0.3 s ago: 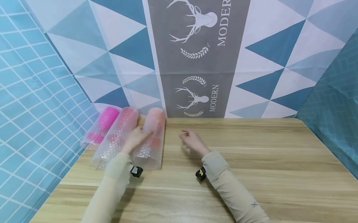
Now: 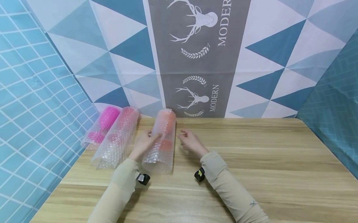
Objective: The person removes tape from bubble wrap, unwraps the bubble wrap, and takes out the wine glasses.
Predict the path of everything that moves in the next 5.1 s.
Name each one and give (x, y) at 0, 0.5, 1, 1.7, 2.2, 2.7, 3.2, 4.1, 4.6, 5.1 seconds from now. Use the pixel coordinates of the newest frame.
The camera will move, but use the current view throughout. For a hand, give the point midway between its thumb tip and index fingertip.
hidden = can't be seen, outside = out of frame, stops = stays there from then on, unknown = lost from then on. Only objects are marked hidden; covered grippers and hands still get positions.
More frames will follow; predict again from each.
orange plastic wine glass: (165, 128) (175, 130) (188, 135) (202, 146) (206, 151) stops
clear bubble wrap sheet: (162, 142) (173, 144) (186, 150) (202, 164) (206, 171) stops
left hand: (154, 133) (164, 135) (176, 141) (190, 157) (195, 165) (195, 166) (195, 166) (203, 136) stops
right hand: (176, 133) (180, 132) (192, 138) (207, 152) (211, 159) (212, 146) (209, 143) stops

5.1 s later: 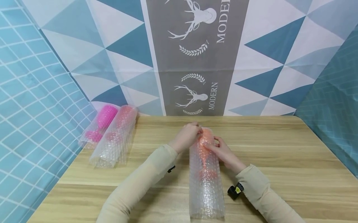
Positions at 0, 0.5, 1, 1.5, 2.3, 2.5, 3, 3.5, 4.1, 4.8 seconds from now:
left hand: (200, 135) (197, 134) (197, 133) (198, 133) (195, 131) (193, 131) (188, 132) (187, 131) (184, 130) (181, 130)
right hand: (207, 141) (207, 141) (206, 141) (206, 141) (206, 140) (206, 140) (205, 140) (206, 135) (197, 137) (200, 134)

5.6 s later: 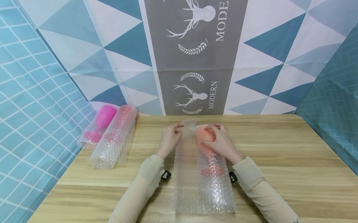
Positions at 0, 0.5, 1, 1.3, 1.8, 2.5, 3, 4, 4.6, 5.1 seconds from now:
left hand: (178, 129) (176, 128) (175, 127) (174, 127) (171, 125) (168, 125) (167, 124) (165, 126) (163, 128) (161, 129)
right hand: (201, 136) (204, 134) (205, 133) (206, 133) (207, 132) (211, 132) (214, 128) (225, 128) (230, 128) (233, 130)

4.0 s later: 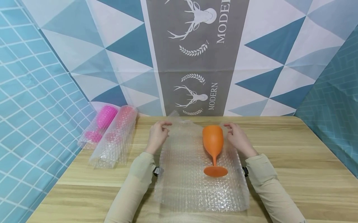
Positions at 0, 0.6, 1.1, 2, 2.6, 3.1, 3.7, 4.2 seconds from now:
left hand: (165, 127) (163, 129) (161, 130) (161, 134) (160, 132) (156, 132) (159, 138) (160, 138)
right hand: (226, 129) (230, 129) (233, 131) (231, 139) (232, 137) (231, 124) (211, 124) (201, 130)

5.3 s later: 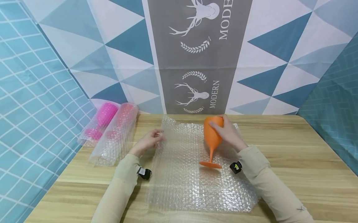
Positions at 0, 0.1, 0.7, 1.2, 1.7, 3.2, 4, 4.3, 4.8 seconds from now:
orange plastic wine glass: (213, 138) (214, 136) (221, 133) (229, 127) (236, 121) (270, 114) (282, 113) (285, 112) (290, 111)
right hand: (211, 120) (212, 119) (220, 114) (229, 108) (238, 105) (270, 105) (284, 105) (287, 105) (293, 105)

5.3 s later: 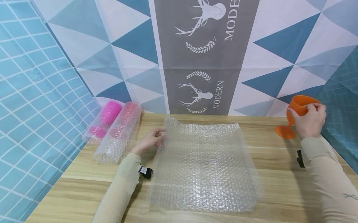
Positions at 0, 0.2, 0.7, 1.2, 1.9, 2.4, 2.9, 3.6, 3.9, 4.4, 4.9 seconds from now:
bubble-wrapped coral pink wine glass: (120, 132) (120, 132) (120, 132) (120, 132) (123, 131) (125, 130) (127, 129) (138, 118) (143, 113) (166, 119) (185, 128)
left hand: (162, 134) (162, 134) (157, 131) (138, 117) (127, 121) (126, 121) (127, 118) (134, 106) (138, 100) (157, 104) (180, 113)
right hand: (299, 108) (300, 107) (302, 104) (291, 101) (258, 110) (244, 116) (236, 121) (232, 124) (230, 125) (227, 123) (221, 121)

